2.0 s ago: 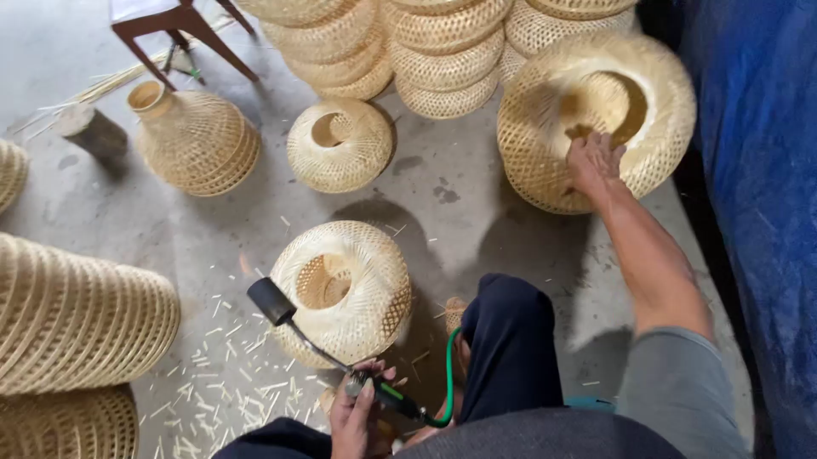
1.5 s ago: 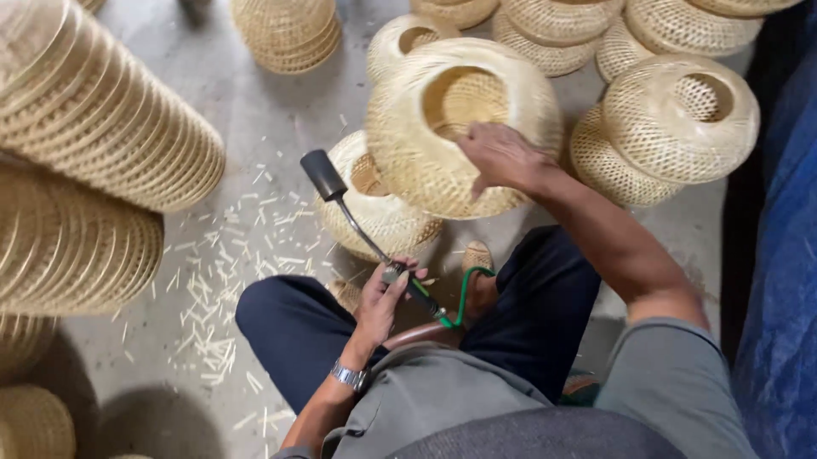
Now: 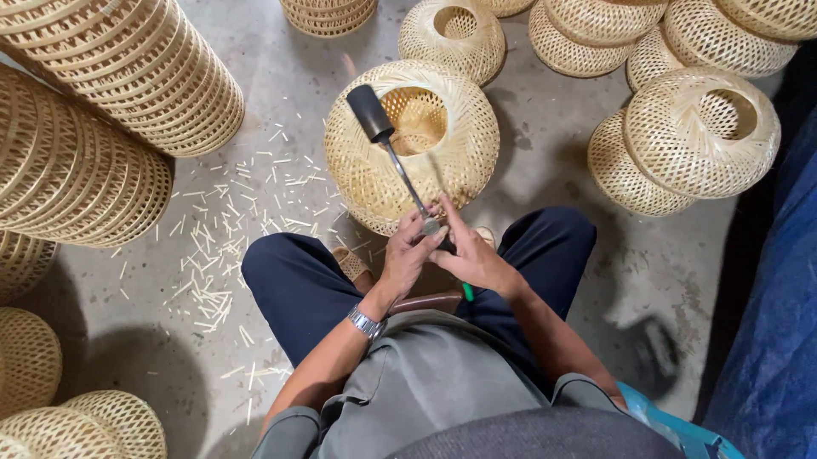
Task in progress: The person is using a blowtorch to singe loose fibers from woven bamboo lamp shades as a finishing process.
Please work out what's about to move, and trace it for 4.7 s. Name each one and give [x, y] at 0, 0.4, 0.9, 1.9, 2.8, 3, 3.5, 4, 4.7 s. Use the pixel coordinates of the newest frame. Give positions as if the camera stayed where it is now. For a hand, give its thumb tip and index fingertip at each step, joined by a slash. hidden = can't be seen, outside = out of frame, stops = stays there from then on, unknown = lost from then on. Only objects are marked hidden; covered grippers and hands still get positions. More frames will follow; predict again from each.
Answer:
gas blowtorch with green hose: [417, 201] [490, 138] [549, 163] [544, 143] [508, 97] [503, 83] [456, 57] [411, 49] [359, 57]
left hand: [439, 235]/[439, 211] [436, 243]/[435, 216] [384, 240]/[389, 241] [386, 241]/[390, 241] [376, 212]/[338, 213] [381, 215]/[342, 209] [383, 214]/[344, 205] [387, 216]/[349, 199] [389, 215]/[352, 198]
right hand: [430, 256]/[439, 195] [512, 181]/[509, 174] [594, 200]/[602, 187] [575, 174]/[597, 167] [537, 127]/[553, 122] [530, 113]/[552, 105] [479, 80]/[507, 77] [435, 76]/[460, 63] [388, 75]/[417, 64]

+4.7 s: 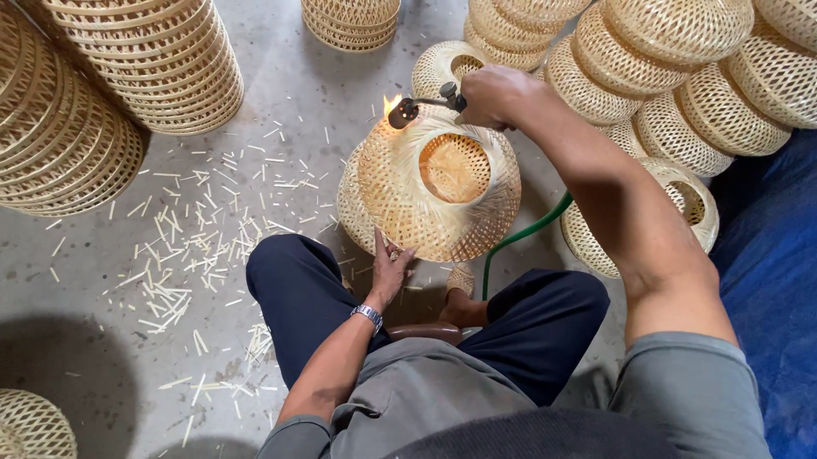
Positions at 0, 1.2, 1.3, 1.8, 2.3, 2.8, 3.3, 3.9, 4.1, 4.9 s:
gas blowtorch with green hose: [437, 102] [510, 227] [540, 231] [587, 240] [574, 209] [511, 200] [501, 187] [520, 181] [516, 164] [508, 155]
round woven bamboo lamp shade: [438, 182] [443, 175] [443, 171] [454, 186] [447, 188] [425, 178] [425, 165] [427, 139] [427, 131] [435, 124]
left hand: [412, 251]/[375, 227] [412, 250]/[379, 233] [409, 248]/[378, 232] [441, 231]/[418, 190] [459, 249]/[444, 210] [485, 242]/[474, 210] [482, 225]/[471, 212] [475, 215]/[462, 204] [471, 212]/[461, 204] [454, 212]/[459, 196]
right hand: [462, 124]/[489, 119] [555, 250]/[555, 238] [578, 267]/[585, 253] [623, 280]/[620, 259] [594, 257]/[602, 240] [530, 245]/[539, 215] [526, 234]/[531, 204] [547, 215]/[549, 200] [543, 205]/[549, 181] [546, 198]/[544, 174]

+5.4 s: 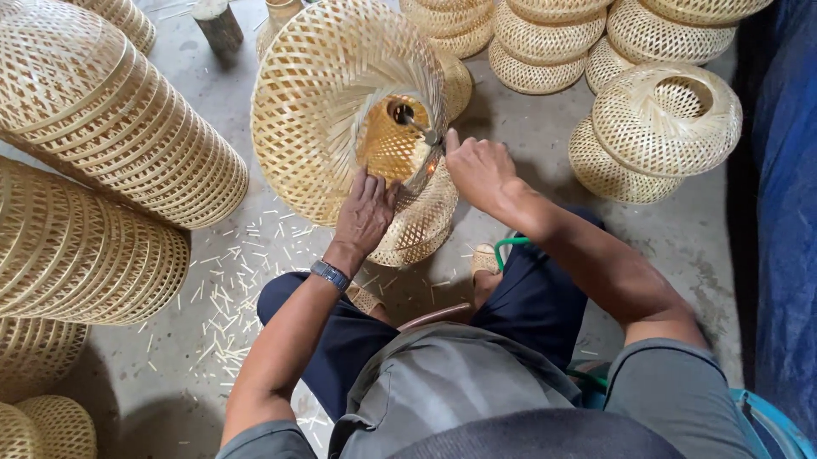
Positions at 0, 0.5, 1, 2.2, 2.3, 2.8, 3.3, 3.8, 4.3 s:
gas blowtorch with green hose: [423, 130] [420, 126] [406, 141] [409, 170] [415, 159] [403, 166] [406, 167] [418, 161] [418, 164]
round woven bamboo lamp shade: [347, 112] [344, 128] [362, 124] [383, 118] [388, 116] [420, 125] [434, 150] [408, 171] [398, 196]
left hand: [387, 203]/[394, 176] [382, 203]/[393, 174] [373, 204]/[374, 193] [375, 208]/[373, 202] [376, 211]/[380, 194] [374, 212]/[380, 197] [380, 220]/[385, 205] [385, 245]/[385, 213] [398, 255]/[385, 217]
right hand: [464, 159]/[461, 146] [463, 158]/[458, 136] [442, 175]/[440, 147] [446, 204]/[452, 185] [451, 195]/[452, 164] [442, 207]/[437, 177] [442, 204]/[443, 178] [453, 192]/[457, 170] [452, 193]/[454, 172]

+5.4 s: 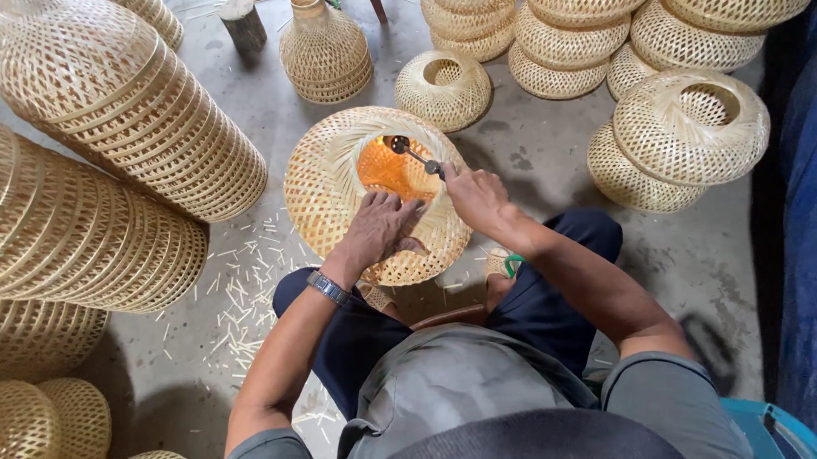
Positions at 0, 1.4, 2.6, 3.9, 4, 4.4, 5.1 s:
gas blowtorch with green hose: [421, 159] [421, 138] [392, 117] [386, 154] [387, 145] [402, 145] [434, 139]
round woven bamboo lamp shade: [378, 195] [342, 132] [324, 87] [398, 83] [405, 86] [404, 101] [378, 113]
left hand: [425, 252]/[416, 202] [404, 214]/[396, 202] [359, 193]/[364, 168] [367, 197]/[367, 186] [368, 198]/[368, 188] stops
right hand: [462, 186]/[456, 171] [453, 151]/[454, 146] [437, 141]/[433, 112] [435, 182]/[420, 150] [431, 179]/[422, 144] [445, 178]/[444, 143] [477, 163]/[478, 151]

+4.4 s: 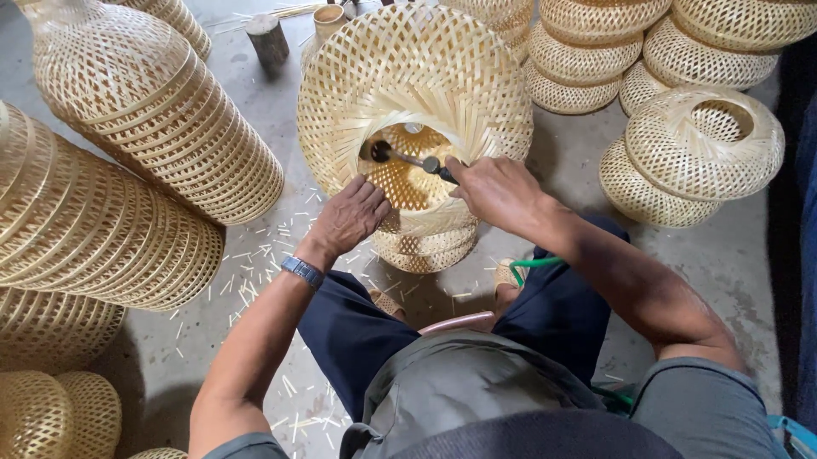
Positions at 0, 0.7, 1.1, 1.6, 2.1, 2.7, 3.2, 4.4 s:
gas blowtorch with green hose: [412, 159] [443, 154] [401, 175] [437, 131] [445, 183] [479, 150] [455, 216] [395, 229]
round woven bamboo lamp shade: [415, 117] [389, 128] [409, 140] [373, 152] [363, 138] [310, 94] [253, 180] [173, 158]
left hand: [377, 211]/[377, 204] [378, 212]/[379, 205] [392, 220]/[393, 212] [400, 216]/[419, 199] [405, 207]/[394, 208] [340, 205]/[341, 183] [178, 165]/[205, 135] [112, 204]/[127, 172]
right hand: [454, 191]/[454, 158] [484, 178]/[485, 166] [438, 205]/[431, 180] [480, 164]/[470, 129] [475, 181]/[474, 180] [542, 211]/[535, 185] [494, 260]/[494, 242] [433, 267]/[429, 238]

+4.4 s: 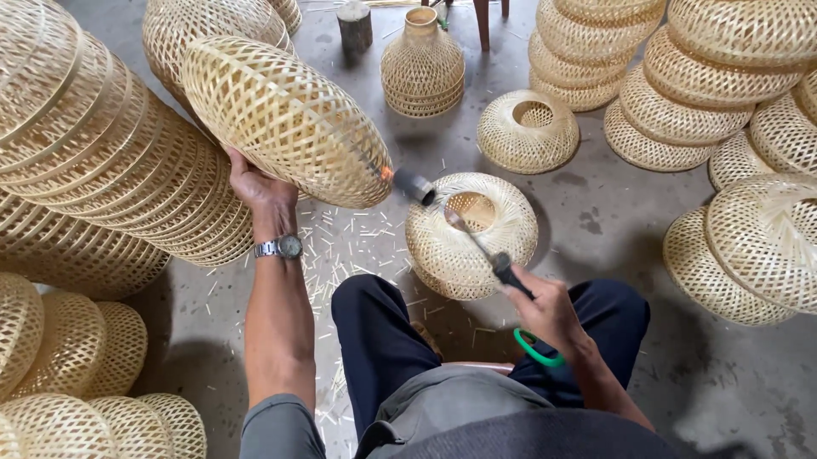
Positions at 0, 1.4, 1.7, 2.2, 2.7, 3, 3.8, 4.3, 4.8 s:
gas blowtorch with green hose: [477, 242] [459, 250] [466, 254] [450, 247] [451, 245] [475, 240] [481, 246] [461, 249] [457, 258]
round woven bamboo lamp shade: [287, 121] [276, 121] [275, 106] [268, 144] [284, 158] [278, 138] [304, 131] [287, 146] [287, 158]
left hand: [226, 151]/[244, 124] [229, 153]/[250, 137] [220, 150]/[239, 121] [234, 148]/[258, 136] [246, 171]/[250, 160] [213, 162]/[236, 137] [212, 151]/[241, 127] [233, 169]/[253, 146] [232, 178]/[257, 153]
right hand: [507, 291]/[510, 260] [496, 300]/[496, 270] [500, 301]/[499, 272] [482, 295]/[488, 266] [481, 291]/[485, 263] [506, 287]/[504, 259] [515, 292]/[512, 265] [494, 295]/[495, 267] [494, 299]/[490, 267]

